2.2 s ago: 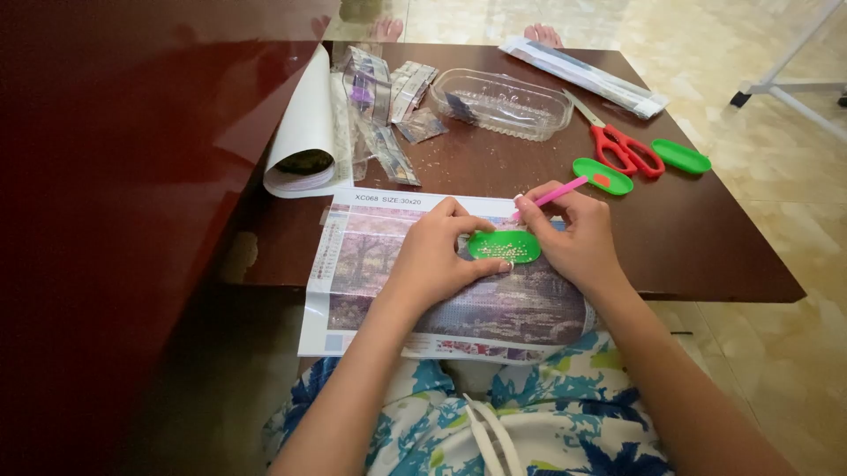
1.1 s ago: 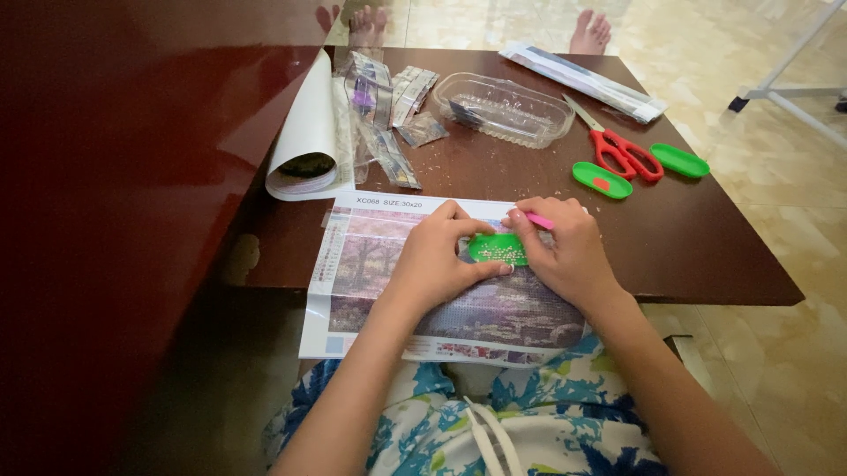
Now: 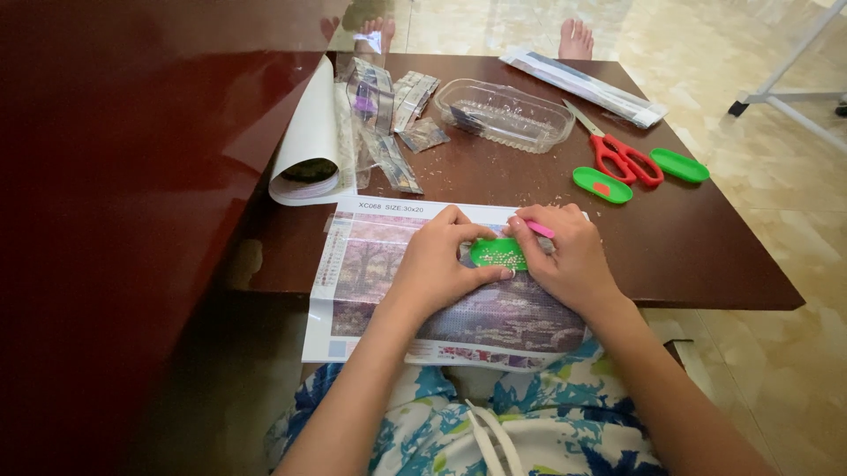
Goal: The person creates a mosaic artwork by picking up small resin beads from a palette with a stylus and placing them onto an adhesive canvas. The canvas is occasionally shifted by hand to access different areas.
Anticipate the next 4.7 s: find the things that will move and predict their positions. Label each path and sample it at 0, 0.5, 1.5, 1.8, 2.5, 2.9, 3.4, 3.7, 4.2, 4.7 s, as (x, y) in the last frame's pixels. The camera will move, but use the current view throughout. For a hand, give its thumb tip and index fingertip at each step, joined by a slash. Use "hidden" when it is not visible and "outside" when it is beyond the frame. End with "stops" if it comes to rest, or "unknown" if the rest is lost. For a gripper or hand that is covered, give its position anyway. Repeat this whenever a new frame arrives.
pink stylus pen: (532, 226) (532, 228) (568, 213) (567, 213) (561, 196) (554, 196) stops
right hand: (512, 220)/(511, 230) (512, 222)/(510, 228) (539, 207)/(535, 227) (538, 209)/(537, 229) (529, 195)/(527, 210) (525, 193)/(523, 212) stops

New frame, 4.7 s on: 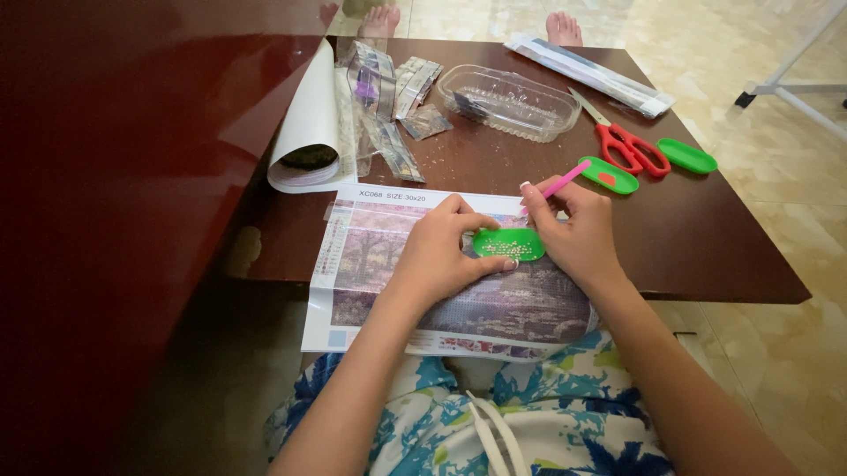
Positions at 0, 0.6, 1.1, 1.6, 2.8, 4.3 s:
pink stylus pen: (555, 188) (553, 189) (558, 188) (564, 186) (574, 183) (560, 185)
right hand: (527, 188)/(525, 203) (525, 187)/(524, 205) (530, 185)/(526, 200) (538, 180)/(532, 195) (547, 176)/(542, 196) (534, 182)/(529, 198)

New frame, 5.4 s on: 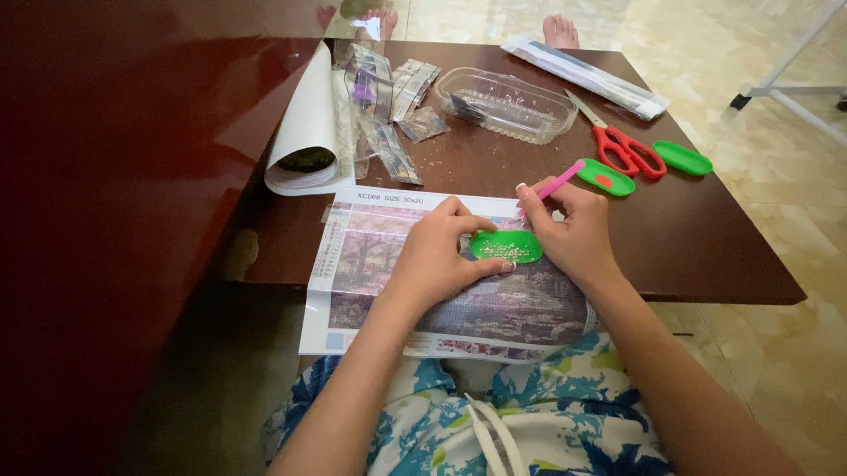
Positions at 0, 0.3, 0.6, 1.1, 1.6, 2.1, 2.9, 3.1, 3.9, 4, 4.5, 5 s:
pink stylus pen: (551, 189) (548, 190) (550, 189) (548, 190) (570, 216) (568, 217) (561, 190) stops
right hand: (522, 187)/(521, 203) (520, 189)/(518, 204) (520, 187)/(518, 202) (518, 189)/(516, 207) (536, 214)/(532, 232) (536, 214)/(531, 231) (532, 189)/(529, 204) (531, 190)/(528, 204) (528, 190)/(526, 204) (532, 187)/(530, 202) (524, 193)/(524, 206) (530, 190)/(525, 201)

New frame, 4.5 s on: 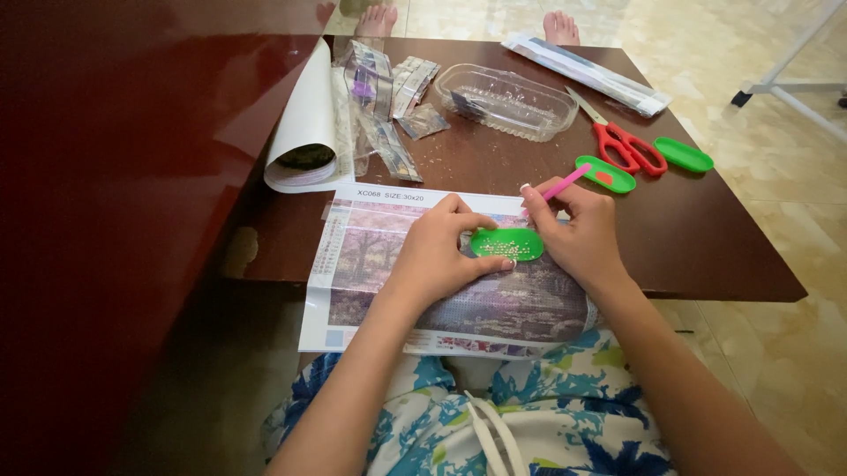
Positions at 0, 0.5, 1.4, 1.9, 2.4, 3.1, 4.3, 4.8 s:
pink stylus pen: (556, 190) (560, 188) (556, 227) (554, 236) (548, 238) (592, 201) (552, 184) (542, 192)
right hand: (524, 190)/(524, 204) (530, 187)/(525, 199) (530, 217)/(523, 223) (527, 221)/(518, 222) (519, 227)/(508, 219) (585, 192)/(589, 154) (533, 185)/(536, 189) (523, 196)/(527, 199)

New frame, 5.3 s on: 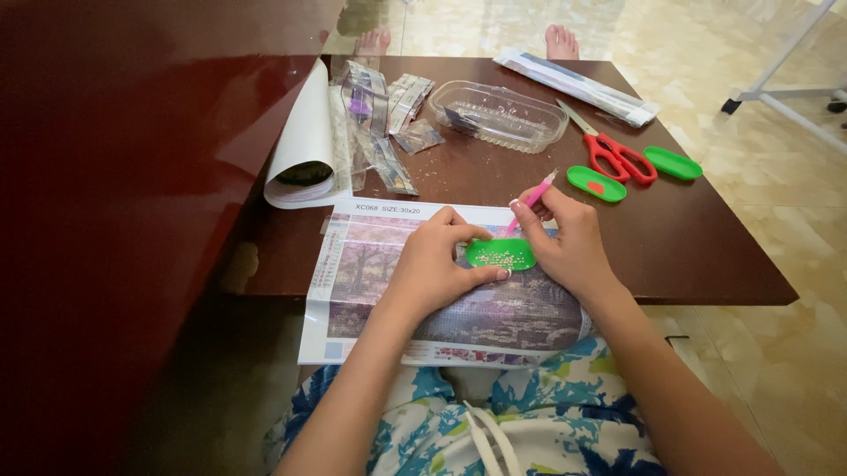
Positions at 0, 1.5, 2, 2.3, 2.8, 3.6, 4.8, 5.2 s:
pink stylus pen: (531, 202) (524, 205) (524, 205) (525, 205) (516, 217) (517, 217) (578, 129) (587, 128)
green tray with beads: (500, 254) (499, 254) (499, 253) (499, 253) (499, 255) (499, 254) (536, 148) (545, 147)
left hand: (499, 275)/(488, 239) (497, 274)/(486, 238) (497, 274)/(487, 238) (499, 272)/(487, 238) (499, 274)/(487, 239) (497, 273)/(487, 238) (545, 163)/(530, 156) (545, 165)/(531, 154)
right hand: (514, 205)/(517, 209) (505, 210)/(510, 210) (505, 209)/(509, 210) (507, 206)/(498, 207) (500, 215)/(491, 213) (499, 216)/(493, 216) (539, 168)/(539, 135) (549, 173)/(553, 138)

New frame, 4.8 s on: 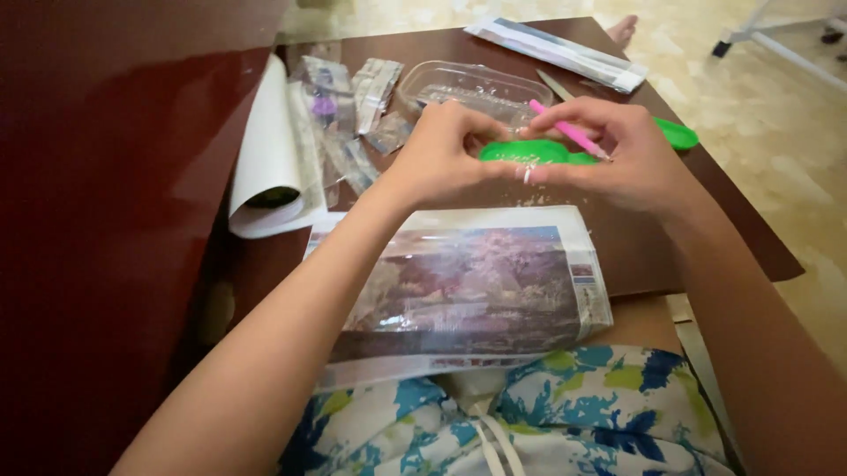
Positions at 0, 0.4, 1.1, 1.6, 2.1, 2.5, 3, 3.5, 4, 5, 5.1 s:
pink stylus pen: (570, 131) (579, 124) (503, 85) (512, 32) (509, 2) outside outside outside outside (561, 72) (561, 80)
green tray with beads: (524, 155) (534, 148) (467, 115) (477, 64) (471, 37) outside outside outside outside (518, 102) (520, 108)
left hand: (535, 172)/(518, 160) (536, 169)/(519, 157) (473, 140)/(455, 120) (470, 92)/(460, 69) (455, 74)/(435, 42) (395, 17)/outside outside outside outside (499, 126)/(485, 103) (498, 134)/(487, 109)
right hand: (529, 179)/(526, 140) (541, 178)/(541, 137) (478, 139)/(475, 97) (480, 83)/(480, 34) (478, 55)/(476, 4) (420, 2)/outside outside outside outside (528, 121)/(529, 75) (529, 128)/(530, 83)

